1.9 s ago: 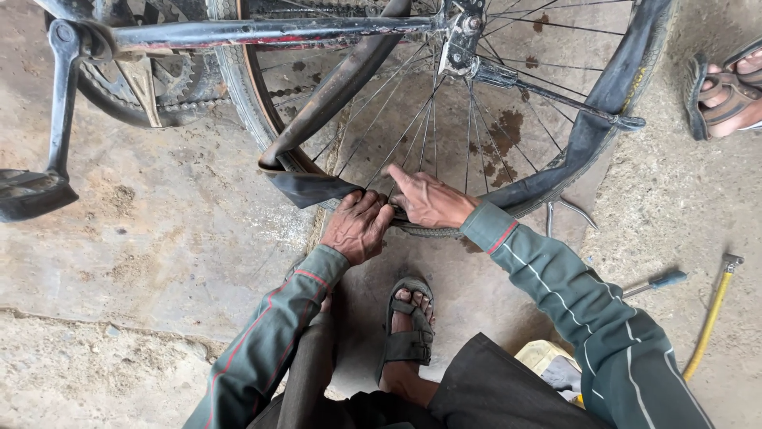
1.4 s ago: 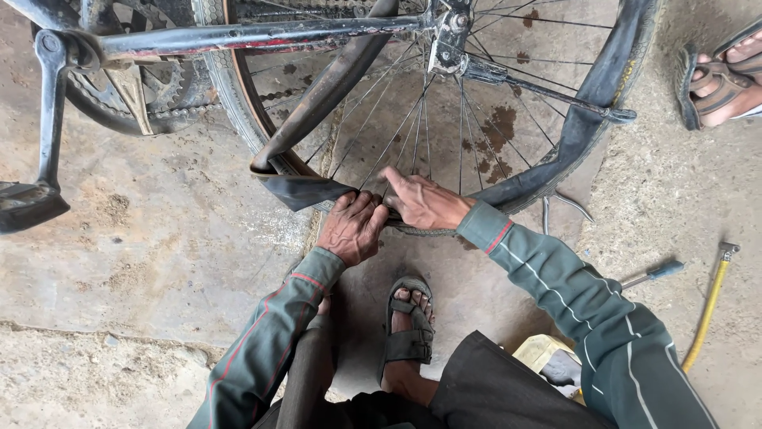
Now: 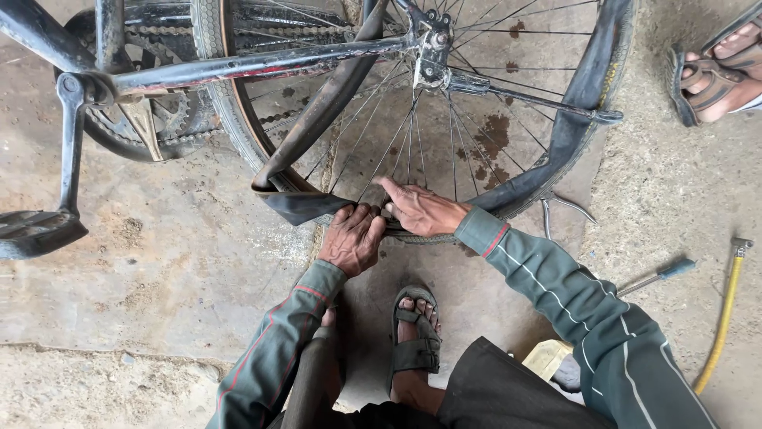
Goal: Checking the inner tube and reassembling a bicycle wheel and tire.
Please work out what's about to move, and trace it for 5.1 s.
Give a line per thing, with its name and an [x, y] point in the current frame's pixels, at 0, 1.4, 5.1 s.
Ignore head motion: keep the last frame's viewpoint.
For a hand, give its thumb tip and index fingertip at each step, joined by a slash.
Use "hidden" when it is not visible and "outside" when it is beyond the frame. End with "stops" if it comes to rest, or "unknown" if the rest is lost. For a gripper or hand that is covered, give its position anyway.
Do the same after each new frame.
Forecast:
black rubber inner tube: [316, 206] [315, 208] [317, 85]
right hand: [399, 214]/[381, 183] [402, 218]/[384, 188] [363, 235]/[353, 202]

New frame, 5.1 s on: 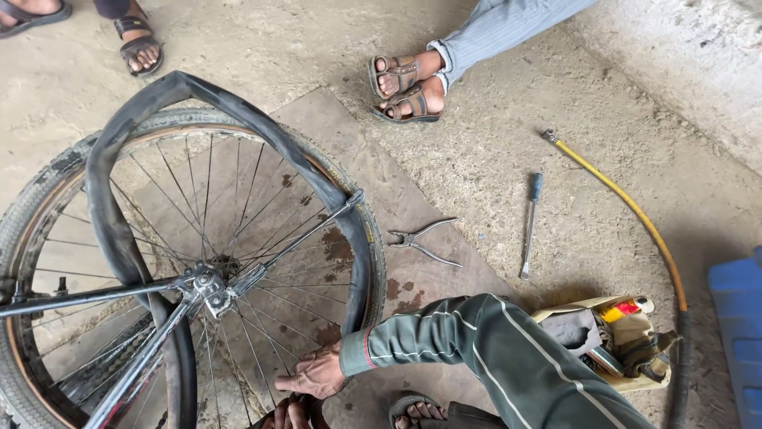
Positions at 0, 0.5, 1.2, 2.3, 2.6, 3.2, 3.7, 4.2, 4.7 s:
black rubber inner tube: [179, 346] [178, 348] [183, 357] outside outside outside [240, 426] outside [177, 380]
spoked bicycle wheel with tire: [212, 280] [212, 280] [212, 280] [212, 280] [212, 280] [212, 280] [212, 280] [212, 280] [188, 280]
right hand: [315, 394]/[283, 381] [320, 388]/[307, 380] [320, 385]/[289, 374] [327, 360]/[308, 346] [325, 359]/[288, 348] [321, 359]/[292, 357] [331, 360]/[303, 351] [325, 371]/[289, 353] [319, 427]/[300, 395]

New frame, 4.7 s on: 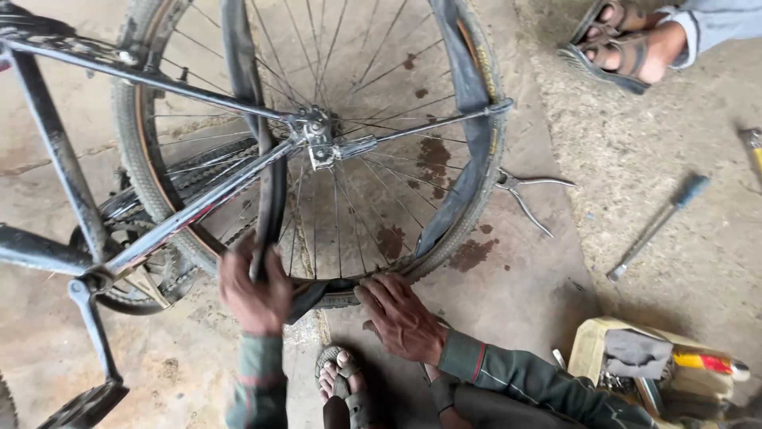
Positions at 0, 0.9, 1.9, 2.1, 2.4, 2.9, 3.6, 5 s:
black rubber inner tube: [272, 220] [359, 314] [325, 228] [321, 222] [309, 229] [309, 229] [309, 229] [274, 248]
spoked bicycle wheel with tire: [318, 133] [322, 132] [312, 136] [308, 133] [302, 143] [306, 144] [302, 138] [312, 144]
left hand: [273, 248]/[261, 242] [257, 326]/[257, 340] [298, 274]/[275, 237] [297, 313]/[279, 273] [286, 314]/[273, 275] [263, 311]/[262, 280] [271, 315]/[262, 276] [318, 316]/[314, 283]
right hand: [365, 321]/[360, 287] [445, 218]/[467, 212] [412, 286]/[416, 272] [423, 290]/[418, 263] [377, 319]/[388, 291] [388, 310]/[372, 281] [378, 315]/[364, 283] [415, 280]/[400, 270]

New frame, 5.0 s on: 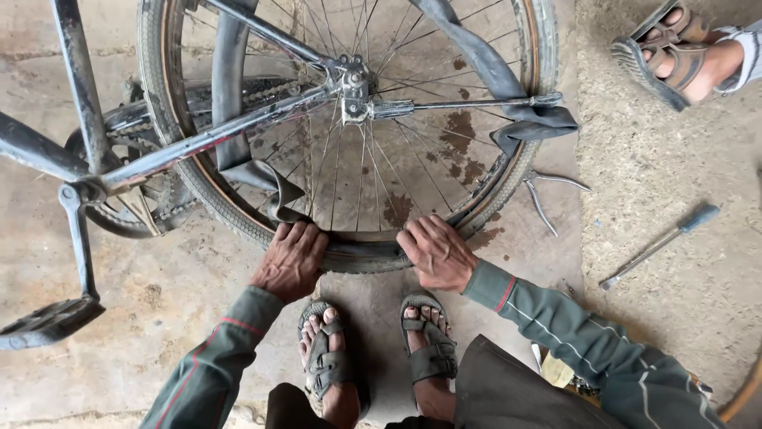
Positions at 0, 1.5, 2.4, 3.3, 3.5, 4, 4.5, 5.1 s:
black rubber inner tube: [286, 197] [274, 191] [346, 227] [324, 221] [324, 221] [324, 221] [324, 221] [336, 217]
spoked bicycle wheel with tire: [354, 91] [356, 103] [351, 105] [362, 108] [360, 108] [365, 106] [360, 98] [358, 107]
left hand: [321, 273]/[323, 239] [249, 232]/[248, 238] [309, 217]/[304, 204] [306, 285]/[303, 258] [305, 285]/[302, 255] [309, 289]/[304, 240] [309, 286]/[300, 238] [320, 255]/[318, 227]
right hand: [423, 253]/[410, 240] [444, 183]/[448, 170] [419, 266]/[417, 251] [437, 283]/[442, 257] [344, 301]/[350, 269] [432, 278]/[393, 261] [337, 286]/[318, 259] [442, 227]/[443, 222]

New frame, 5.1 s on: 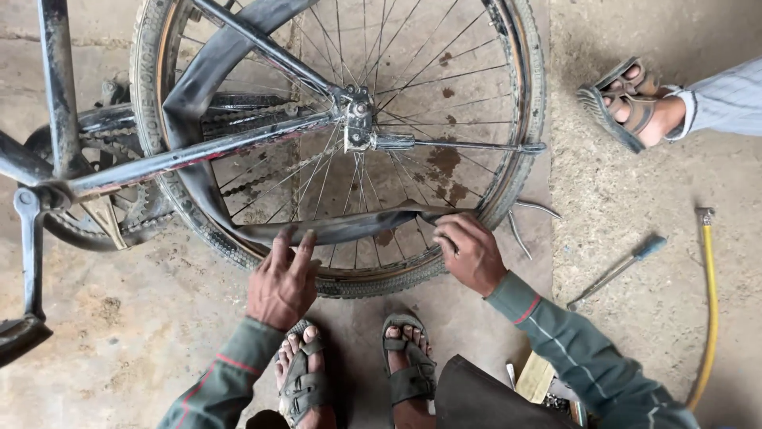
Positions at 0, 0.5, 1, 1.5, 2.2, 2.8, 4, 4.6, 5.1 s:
black rubber inner tube: [333, 229] [347, 180] [343, 217] [285, 232] [256, 206] [247, 203] [307, 235] [299, 224] [291, 230]
left hand: [312, 266]/[311, 237] [301, 182]/[312, 161] [321, 228]/[321, 211] [351, 268]/[356, 260] [370, 294]/[368, 262] [359, 289]/[354, 262] [369, 253]/[362, 233] [341, 260]/[336, 229] [282, 292]/[290, 265]
right hand: [434, 242]/[436, 237] [447, 228]/[447, 217] [432, 240]/[429, 227] [424, 258]/[420, 251] [433, 267]/[424, 250] [435, 260]/[440, 249] [524, 203]/[505, 176] [454, 266]/[444, 250] [460, 281]/[451, 263]

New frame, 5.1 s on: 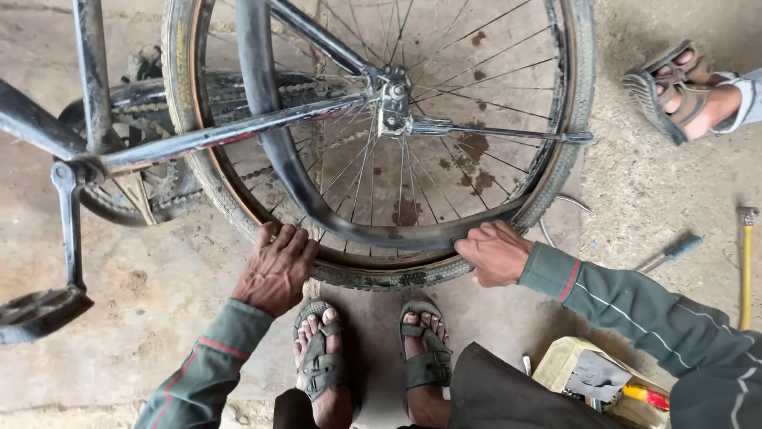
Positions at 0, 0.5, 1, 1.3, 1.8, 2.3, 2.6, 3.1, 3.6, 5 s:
black rubber inner tube: [316, 209] [316, 209] [316, 209] [316, 209] [316, 209] [312, 188] [313, 188] [301, 179] [301, 133] [295, 187]
spoked bicycle wheel with tire: [394, 101] [399, 99] [386, 98] [390, 88] [386, 95] [390, 94] [390, 95] [381, 90] [401, 96] [384, 97]
left hand: [300, 268]/[310, 241] [297, 265]/[312, 233] [294, 264]/[307, 236] [304, 261]/[309, 231] [319, 267]/[318, 231] [363, 267]/[373, 252] [385, 288]/[378, 249] [370, 284]/[382, 258] [321, 161]/[288, 155] [351, 186]/[335, 197]
right hand: [479, 272]/[471, 253] [327, 295]/[309, 245] [438, 292]/[422, 259] [325, 298]/[319, 246] [456, 260]/[452, 236] [454, 244]/[449, 234] [450, 268]/[452, 243] [455, 268]/[455, 253] [424, 272]/[430, 250] [404, 300]/[403, 272]

